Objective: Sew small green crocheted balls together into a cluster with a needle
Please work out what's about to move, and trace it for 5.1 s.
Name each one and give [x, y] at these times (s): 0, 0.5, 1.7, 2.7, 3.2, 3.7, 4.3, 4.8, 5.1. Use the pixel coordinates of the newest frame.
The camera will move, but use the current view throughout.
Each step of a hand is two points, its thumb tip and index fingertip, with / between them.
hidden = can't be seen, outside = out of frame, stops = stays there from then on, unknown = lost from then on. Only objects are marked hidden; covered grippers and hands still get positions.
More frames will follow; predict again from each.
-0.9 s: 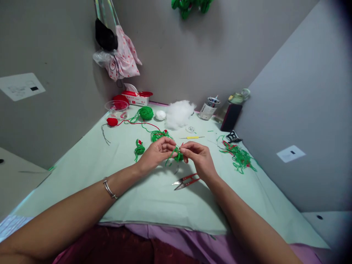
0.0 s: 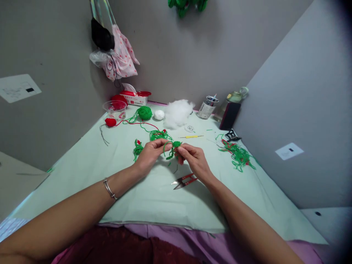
green crocheted ball cluster: [175, 148] [174, 152] [175, 174] [174, 144] [177, 146] [172, 143] [173, 145] stops
metal sewing needle: hidden hidden [198, 136] [187, 138] [184, 138] [179, 146] stops
left hand: [174, 145]/[171, 148] [177, 147]/[172, 149] [181, 167]/[176, 169] [173, 141]/[178, 138] [176, 147]/[180, 140] [171, 143]/[176, 136] [172, 142]/[179, 136] [171, 142]/[177, 138] [173, 143]/[179, 141]
right hand: [177, 147]/[175, 157] [172, 157]/[168, 165] [203, 134]/[202, 139] [193, 141]/[193, 141] [187, 142]/[188, 142] [184, 147]/[181, 147] [186, 147]/[181, 146] [184, 148]/[180, 149] [182, 150]/[179, 150]

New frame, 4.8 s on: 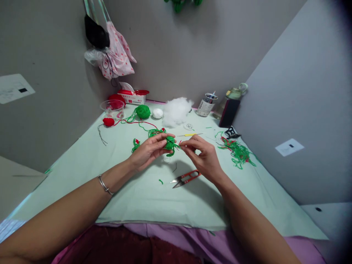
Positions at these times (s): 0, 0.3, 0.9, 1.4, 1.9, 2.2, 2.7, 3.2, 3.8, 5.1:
green crocheted ball cluster: [170, 144] [171, 145] [172, 145] [172, 146] [172, 148] [172, 148] [172, 150] [171, 155] [175, 160] [171, 148]
left hand: [168, 140]/[175, 136] [170, 141]/[177, 139] [171, 142]/[175, 137] [173, 145]/[177, 136] [174, 147]/[178, 138] [174, 148]/[175, 139] [175, 148]/[171, 144] [178, 154]/[175, 150] [181, 163]/[181, 160] [174, 148]/[175, 142]
right hand: [182, 147]/[177, 147] [180, 148]/[177, 148] [180, 147]/[176, 146] [178, 147]/[177, 148] [176, 148]/[178, 151] [175, 149]/[177, 152] [176, 148]/[178, 147] [177, 151]/[177, 154] [208, 127]/[208, 135] [182, 147]/[181, 149]

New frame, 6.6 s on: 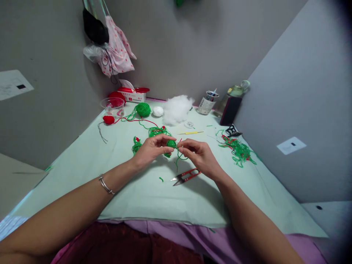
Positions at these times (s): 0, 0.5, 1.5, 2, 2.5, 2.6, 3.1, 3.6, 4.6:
green crocheted ball cluster: [171, 146] [171, 148] [175, 153] [174, 154] [174, 155] [177, 162] [174, 154] [171, 146] [171, 148]
metal sewing needle: [177, 147] hidden hidden hidden hidden [181, 145] [208, 123] [179, 145] hidden
left hand: [175, 149]/[176, 140] [176, 151]/[178, 143] [180, 156]/[181, 153] [180, 157]/[181, 156] [179, 157]/[182, 154] [181, 165]/[182, 161] [176, 154]/[180, 149] [172, 147]/[177, 141] [177, 154]/[174, 145]
right hand: [178, 149]/[176, 151] [176, 149]/[179, 153] [181, 143]/[182, 146] [177, 147]/[179, 152] [176, 146]/[179, 150] [180, 142]/[182, 146] [207, 128]/[209, 130] [184, 148]/[181, 150] [177, 149]/[178, 153]

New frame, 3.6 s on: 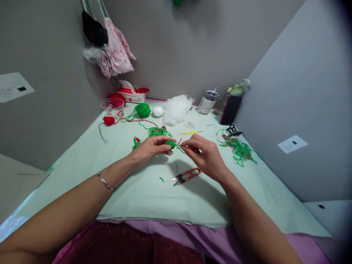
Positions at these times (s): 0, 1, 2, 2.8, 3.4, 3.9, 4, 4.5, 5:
green crocheted ball cluster: [171, 146] [171, 148] [170, 150] [176, 160] [178, 160] [174, 154] stops
metal sewing needle: [179, 145] hidden hidden hidden [195, 128] [196, 132] [193, 134] [196, 132] [197, 131]
left hand: [172, 147]/[176, 141] [176, 154]/[174, 145] [177, 155]/[177, 149] [179, 165]/[178, 161] [183, 161]/[182, 164] [179, 153]/[175, 156] [179, 153]/[174, 156] [179, 155]/[173, 156] [179, 157]/[176, 153]
right hand: [183, 148]/[180, 150] [176, 149]/[177, 152] [176, 151]/[176, 153] [176, 157]/[176, 159] [194, 131]/[200, 136] [193, 131]/[199, 134] [189, 133]/[195, 136] [194, 132]/[199, 133] [197, 128]/[203, 132]

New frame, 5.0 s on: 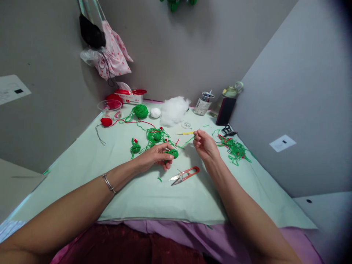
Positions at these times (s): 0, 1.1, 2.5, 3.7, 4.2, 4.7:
green crocheted ball cluster: [173, 154] [166, 150] [167, 151] [162, 143] [164, 139] [163, 139]
red thread snips: [185, 175] [180, 178] [176, 149] [191, 162] stops
left hand: [177, 157]/[174, 153] [173, 151]/[175, 148] [172, 158]/[177, 137] [162, 137]/[171, 137] [165, 137]/[173, 135] [163, 137]/[165, 134]
right hand: [194, 129]/[200, 133] [186, 180]/[184, 177] [176, 150]/[180, 159] [186, 143]/[186, 146] [178, 147]/[175, 138] [180, 140]/[182, 144]

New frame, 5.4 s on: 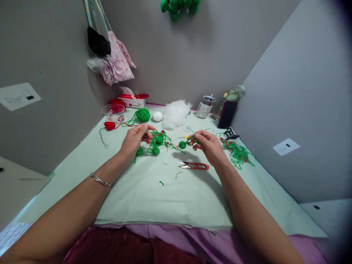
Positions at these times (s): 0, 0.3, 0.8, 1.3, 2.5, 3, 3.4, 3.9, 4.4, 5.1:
green crocheted ball cluster: [185, 144] [181, 156] [179, 159] stops
small green crocheted ball: [156, 151] [156, 151] [154, 149] [154, 143] [149, 157] [160, 168] [165, 169] stops
metal sewing needle: hidden hidden [199, 143] hidden [178, 147] [176, 146] [175, 145] hidden hidden hidden
left hand: [151, 124]/[154, 130] [143, 129]/[141, 119] [155, 138]/[151, 142] [155, 130]/[153, 133] [161, 134]/[158, 138] [172, 144]/[176, 148] [171, 147]/[176, 144] [170, 151]/[178, 143] stops
right hand: [194, 134]/[194, 139] [186, 143]/[187, 149] [203, 141]/[201, 141] [197, 144]/[194, 145] [181, 147]/[182, 150] [172, 153]/[173, 156] [177, 147]/[176, 148] [175, 147]/[174, 151] stops

